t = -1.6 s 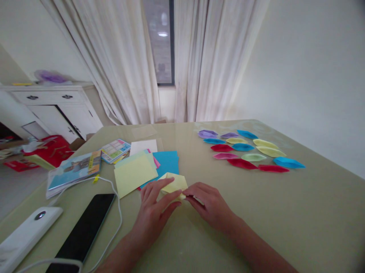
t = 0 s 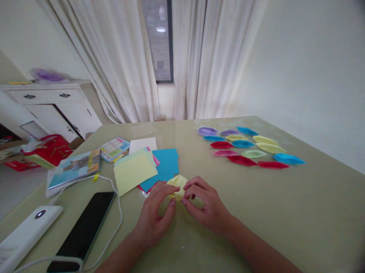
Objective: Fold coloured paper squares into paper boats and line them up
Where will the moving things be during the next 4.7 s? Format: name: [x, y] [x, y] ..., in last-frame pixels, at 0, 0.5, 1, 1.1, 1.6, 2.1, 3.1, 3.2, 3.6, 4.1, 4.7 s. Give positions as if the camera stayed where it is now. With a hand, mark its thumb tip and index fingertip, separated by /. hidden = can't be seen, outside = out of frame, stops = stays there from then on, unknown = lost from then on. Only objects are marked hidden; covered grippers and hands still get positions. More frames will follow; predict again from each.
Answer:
pale yellow folded paper boat: [178, 187] [179, 186] [179, 189] [179, 190] [178, 190] [178, 191] [174, 191] [175, 191] [175, 191] [176, 192] [177, 198]
left hand: [173, 200]/[180, 191] [167, 196]/[179, 193] [172, 201]/[181, 204] [173, 203]/[182, 202] [175, 206]/[183, 204] [175, 215]/[185, 203] [178, 205]/[184, 200] [176, 204]/[182, 202] [171, 205]/[176, 205] [180, 209]/[180, 200] [166, 203]/[173, 210]

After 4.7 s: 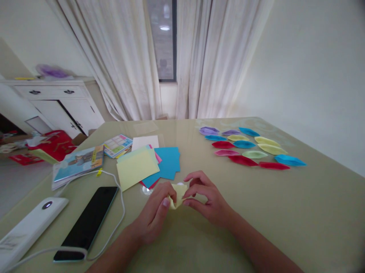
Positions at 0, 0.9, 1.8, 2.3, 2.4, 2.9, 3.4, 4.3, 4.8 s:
pale yellow folded paper boat: [179, 194] [180, 210] [179, 198] [178, 195] [178, 195] [177, 192] [173, 184] [175, 189] [176, 190]
left hand: [168, 198]/[174, 206] [180, 206]/[183, 212] [178, 201]/[179, 207] [183, 201]/[179, 203] [183, 201]/[178, 202] [184, 203]/[182, 193] [179, 197]/[183, 192] [174, 204]/[181, 196] [175, 206]/[179, 202]
right hand: [184, 202]/[185, 201] [178, 216]/[184, 207] [180, 204]/[182, 202] [183, 199]/[181, 200] [184, 198]/[181, 200] [186, 197]/[183, 198] [187, 199]/[184, 196] [186, 205]/[182, 202] [184, 208]/[181, 206]

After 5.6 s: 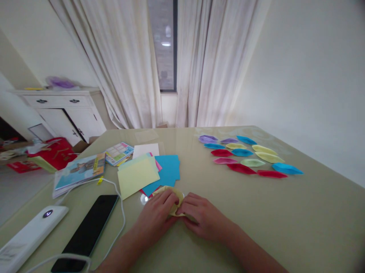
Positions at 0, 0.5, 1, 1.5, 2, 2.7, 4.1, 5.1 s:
pale yellow folded paper boat: [177, 199] [173, 193] [180, 205] [181, 211] [180, 217] [171, 205] [179, 183] [186, 205]
left hand: [176, 212]/[178, 208] [178, 208]/[178, 211] [175, 202]/[177, 206] [178, 200]/[176, 211] [178, 204]/[185, 208] unknown
right hand: [182, 220]/[178, 219] [183, 212]/[181, 205] [185, 202]/[183, 196] [184, 207]/[182, 206] [183, 210]/[183, 211] [185, 208]/[186, 203] [193, 181]/[190, 179] [182, 195]/[180, 198]

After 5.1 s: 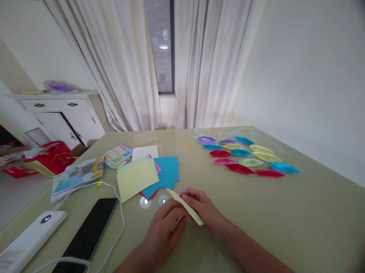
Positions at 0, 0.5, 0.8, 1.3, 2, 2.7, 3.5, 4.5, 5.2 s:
pale yellow folded paper boat: [185, 206] [186, 204] [178, 188] [181, 190] [182, 186] [183, 191] [181, 192] [181, 195] [181, 197]
left hand: [184, 216]/[190, 215] [173, 198]/[172, 200] [168, 188]/[168, 193] [167, 185]/[168, 189] [176, 198]/[171, 192] [174, 200]/[172, 199] [170, 196]/[171, 193] [168, 190]/[173, 191] [166, 190]/[170, 196]
right hand: [181, 196]/[180, 200] [185, 192]/[182, 196] [194, 179]/[185, 197] [192, 182]/[188, 204] [193, 180]/[190, 194] [192, 190]/[195, 191] [192, 187]/[196, 195] [191, 187]/[196, 195] [192, 192]/[189, 188]

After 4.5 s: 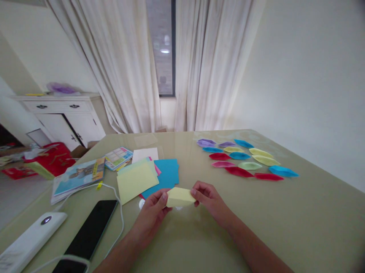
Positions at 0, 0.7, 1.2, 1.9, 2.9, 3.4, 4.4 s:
pale yellow folded paper boat: [180, 197] [180, 199] [182, 205] [181, 209] [180, 196] stops
left hand: [168, 192]/[173, 193] [166, 193]/[170, 198] [176, 202]/[172, 206] [177, 205]/[181, 199] [168, 201]/[175, 189] [171, 193]/[174, 189] [173, 195]/[174, 201]
right hand: [190, 189]/[195, 198] [191, 194]/[189, 191] [190, 198]/[190, 194] [186, 204]/[184, 203] [193, 196]/[185, 188] [194, 190]/[187, 184] [195, 186]/[192, 189]

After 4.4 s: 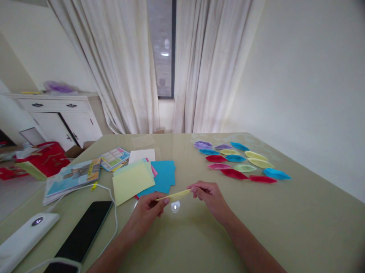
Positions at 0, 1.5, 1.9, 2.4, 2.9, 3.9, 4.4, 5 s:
pale yellow folded paper boat: [175, 195] [183, 203] [199, 181] [183, 187] [179, 196] [170, 193] [170, 194] [192, 175]
left hand: [169, 197]/[170, 202] [182, 207]/[181, 212] [175, 202]/[173, 203] [171, 201]/[171, 189] [167, 199]/[168, 204] [163, 191]/[164, 180] [163, 191]/[165, 179] [161, 190]/[161, 181]
right hand: [191, 187]/[187, 190] [191, 182]/[188, 197] [209, 171]/[204, 185] [194, 178]/[191, 179] [189, 189]/[188, 185] [183, 201]/[180, 197] [181, 204]/[175, 190] [202, 176]/[198, 175]

